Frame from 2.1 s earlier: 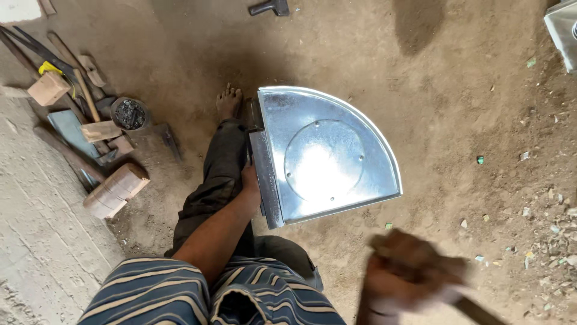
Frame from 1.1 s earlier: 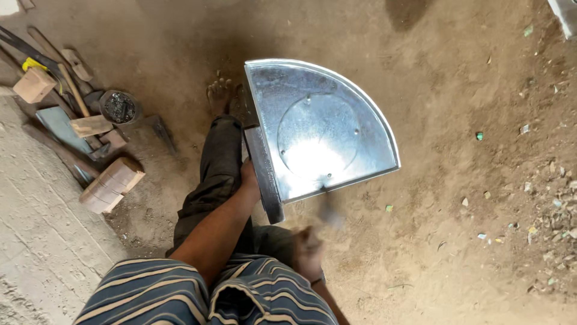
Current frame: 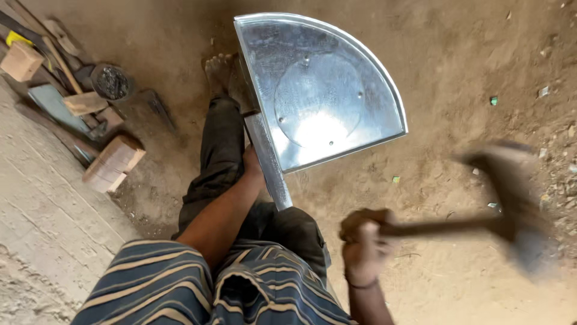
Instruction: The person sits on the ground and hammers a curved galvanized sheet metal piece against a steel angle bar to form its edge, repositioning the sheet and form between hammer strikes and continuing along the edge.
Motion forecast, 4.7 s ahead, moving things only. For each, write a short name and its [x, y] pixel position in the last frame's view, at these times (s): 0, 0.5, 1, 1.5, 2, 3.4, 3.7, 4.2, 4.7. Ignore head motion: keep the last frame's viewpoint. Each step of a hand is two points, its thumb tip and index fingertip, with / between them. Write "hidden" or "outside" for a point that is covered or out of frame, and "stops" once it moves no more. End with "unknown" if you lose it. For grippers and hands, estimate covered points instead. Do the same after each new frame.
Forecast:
hammer with wooden handle: [460, 226] [432, 281] [319, 218] [290, 175] [324, 164] [322, 170] [409, 175] [320, 148] [285, 98]
short dark steel rail block: [268, 162] [268, 163] [265, 161] [262, 146] [261, 136] [256, 112] [254, 107] [255, 103] [255, 97]
left hand: [259, 131]/[267, 134] [259, 133]/[270, 136] [249, 130]/[267, 137] [244, 118]/[262, 125] [242, 105]/[260, 111] [234, 81]/[252, 88] [234, 78]/[250, 85] [234, 73]/[250, 82] [236, 70]/[250, 77]
right hand: [342, 223]/[340, 229] [324, 224]/[322, 231] [307, 216]/[309, 222] [294, 203]/[297, 208] [299, 197]/[302, 204] [291, 160]/[292, 172] [312, 144]/[312, 158] [287, 147]/[290, 157] [279, 141]/[280, 149]

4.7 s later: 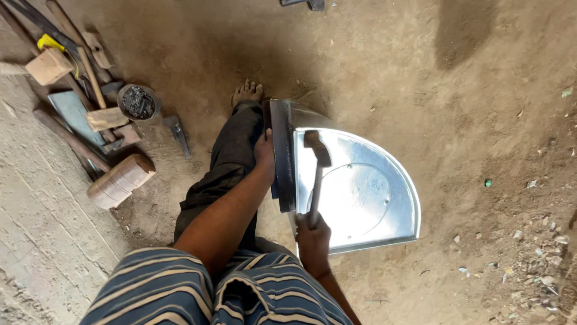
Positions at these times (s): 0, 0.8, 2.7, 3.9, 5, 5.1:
hammer with wooden handle: [317, 179] [314, 183] hidden [338, 144] [342, 133] [342, 134]
short dark steel rail block: [282, 155] [283, 161] [290, 165] [314, 225] [314, 197] [321, 198]
left hand: [271, 127]/[282, 134] [270, 132]/[281, 136] [290, 172]/[276, 179] [317, 231]/[302, 237] [315, 205]/[300, 216] [318, 207]/[301, 217]

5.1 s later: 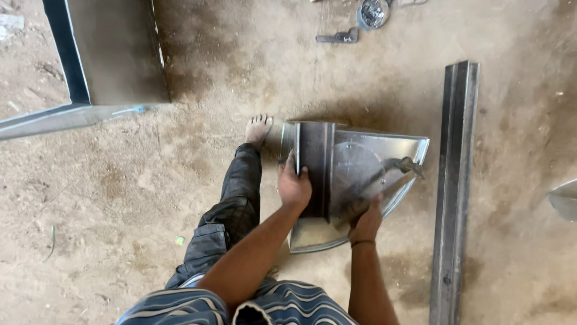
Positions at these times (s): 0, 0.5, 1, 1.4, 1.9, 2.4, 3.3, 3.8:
hammer with wooden handle: [382, 190] [309, 188] [455, 289] [517, 255] [445, 245] [464, 310] outside outside
short dark steel rail block: [315, 170] [294, 163] [297, 159] [297, 161] [294, 165] [292, 167] [288, 182] [287, 190]
left hand: [304, 167]/[290, 149] [286, 132]/[298, 143] [285, 124]/[294, 137] [286, 129]/[294, 138] [286, 134]/[294, 143] [283, 136]/[293, 142] [281, 153]/[289, 157] [279, 162]/[288, 166]
right hand: [370, 195]/[362, 203] [301, 221]/[303, 227] [380, 239]/[366, 238] [403, 227]/[395, 233] [341, 221]/[339, 224] [373, 248]/[367, 251] [397, 273]/[389, 272] [367, 283]/[362, 280]

